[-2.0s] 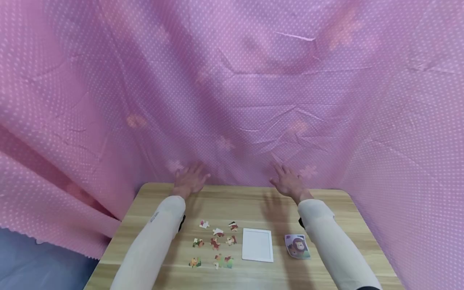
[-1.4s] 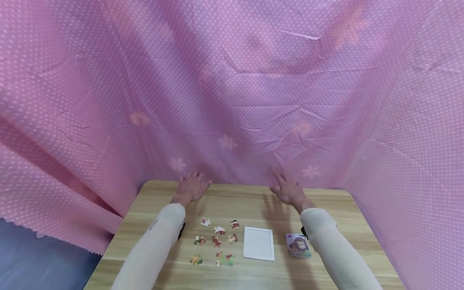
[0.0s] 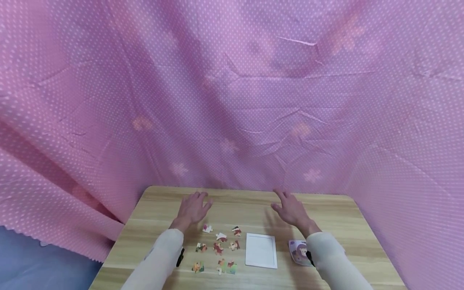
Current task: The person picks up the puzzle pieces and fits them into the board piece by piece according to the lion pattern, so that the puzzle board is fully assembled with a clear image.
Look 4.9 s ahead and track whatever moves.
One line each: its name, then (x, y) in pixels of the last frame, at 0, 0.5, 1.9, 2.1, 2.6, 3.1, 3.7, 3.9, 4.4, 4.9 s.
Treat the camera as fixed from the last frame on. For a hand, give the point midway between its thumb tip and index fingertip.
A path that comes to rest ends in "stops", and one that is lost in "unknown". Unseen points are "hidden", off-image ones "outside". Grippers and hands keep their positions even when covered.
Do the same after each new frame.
white puzzle piece with pink mark: (207, 229) (207, 229) (207, 229) (207, 229) (207, 229) (207, 229) (207, 229) (208, 212) stops
left hand: (207, 197) (207, 194) (207, 205) (207, 206) (206, 210) (205, 215) stops
right hand: (269, 196) (266, 196) (264, 207) (264, 208) (264, 219) (264, 227) (265, 232) (265, 232) (264, 237) (264, 238)

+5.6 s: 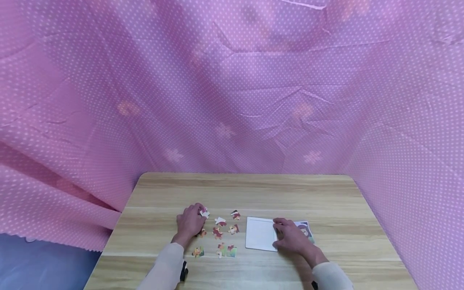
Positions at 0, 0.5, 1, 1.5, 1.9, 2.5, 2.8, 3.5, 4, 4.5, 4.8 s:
white puzzle piece with pink mark: (205, 213) (204, 211) (219, 210) (231, 212) (236, 215) (243, 221) (245, 224) (251, 226) (251, 224) stops
left hand: (202, 213) (201, 208) (216, 208) (228, 212) (233, 212) (241, 217) (243, 221) (247, 223) stops

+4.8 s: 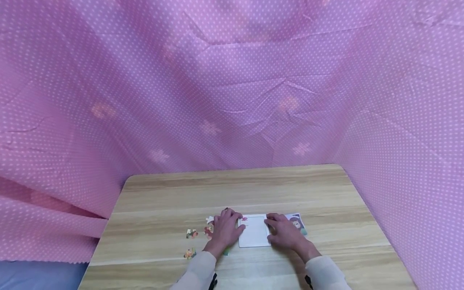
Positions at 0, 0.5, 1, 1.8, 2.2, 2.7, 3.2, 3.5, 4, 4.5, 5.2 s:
left hand: (241, 220) (246, 225) (246, 227) (232, 215) (225, 211) (215, 211) (209, 214) (207, 216) (205, 219) stops

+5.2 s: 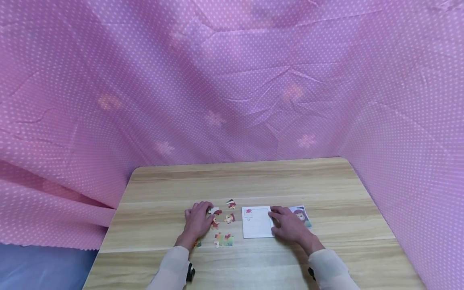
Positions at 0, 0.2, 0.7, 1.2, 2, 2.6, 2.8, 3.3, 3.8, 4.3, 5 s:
white and red-brown puzzle piece: (216, 210) (216, 210) (217, 209) (226, 205) (243, 207) (251, 211) (254, 213) (258, 217) (255, 214) (254, 209) (255, 207)
left hand: (211, 211) (211, 210) (212, 208) (221, 205) (237, 204) (246, 209) (249, 212) (253, 215) (251, 214) (249, 208) (249, 203)

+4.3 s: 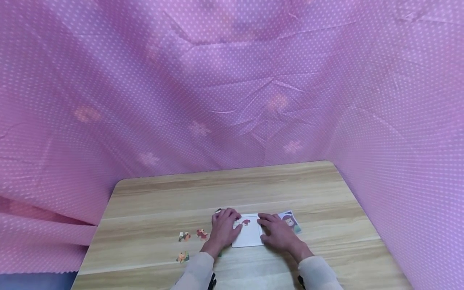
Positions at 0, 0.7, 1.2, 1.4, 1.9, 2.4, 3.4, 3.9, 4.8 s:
left hand: (239, 221) (238, 216) (237, 215) (238, 215) (236, 215) (224, 210) (224, 218) (221, 212) (219, 209)

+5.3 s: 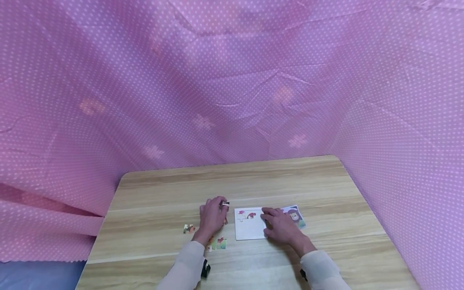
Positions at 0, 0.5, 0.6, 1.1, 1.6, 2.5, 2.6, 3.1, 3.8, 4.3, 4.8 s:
puzzle piece with dark tip and brown mane: (225, 205) (235, 212) (238, 213) (245, 214) (249, 212) (257, 214) stops
left hand: (224, 203) (235, 211) (238, 213) (245, 214) (249, 211) (256, 213) stops

